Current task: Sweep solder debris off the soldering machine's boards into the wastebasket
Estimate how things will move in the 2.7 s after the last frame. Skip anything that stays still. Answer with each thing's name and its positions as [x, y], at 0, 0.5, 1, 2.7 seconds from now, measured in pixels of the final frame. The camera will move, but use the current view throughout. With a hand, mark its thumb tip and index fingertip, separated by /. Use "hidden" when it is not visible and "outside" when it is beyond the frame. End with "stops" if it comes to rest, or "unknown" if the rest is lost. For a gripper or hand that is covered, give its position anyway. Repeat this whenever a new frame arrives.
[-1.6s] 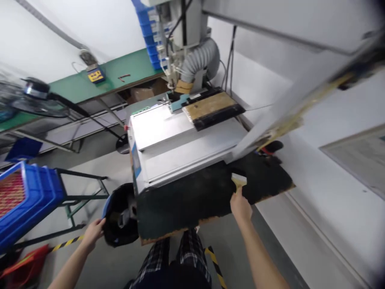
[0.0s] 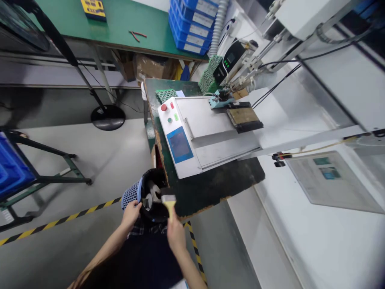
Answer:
blue wastebasket with black liner: [149, 197] [150, 202] [152, 220] [111, 203]
paintbrush with pale yellow handle: [169, 202] [162, 210] [182, 238] [138, 199]
left hand: [141, 203]/[141, 206] [134, 206]/[134, 209] [134, 232]/[131, 234] [90, 207]/[87, 214]
right hand: [177, 217]/[179, 205] [169, 230]/[171, 216] [188, 258]/[188, 242] [144, 211]/[148, 199]

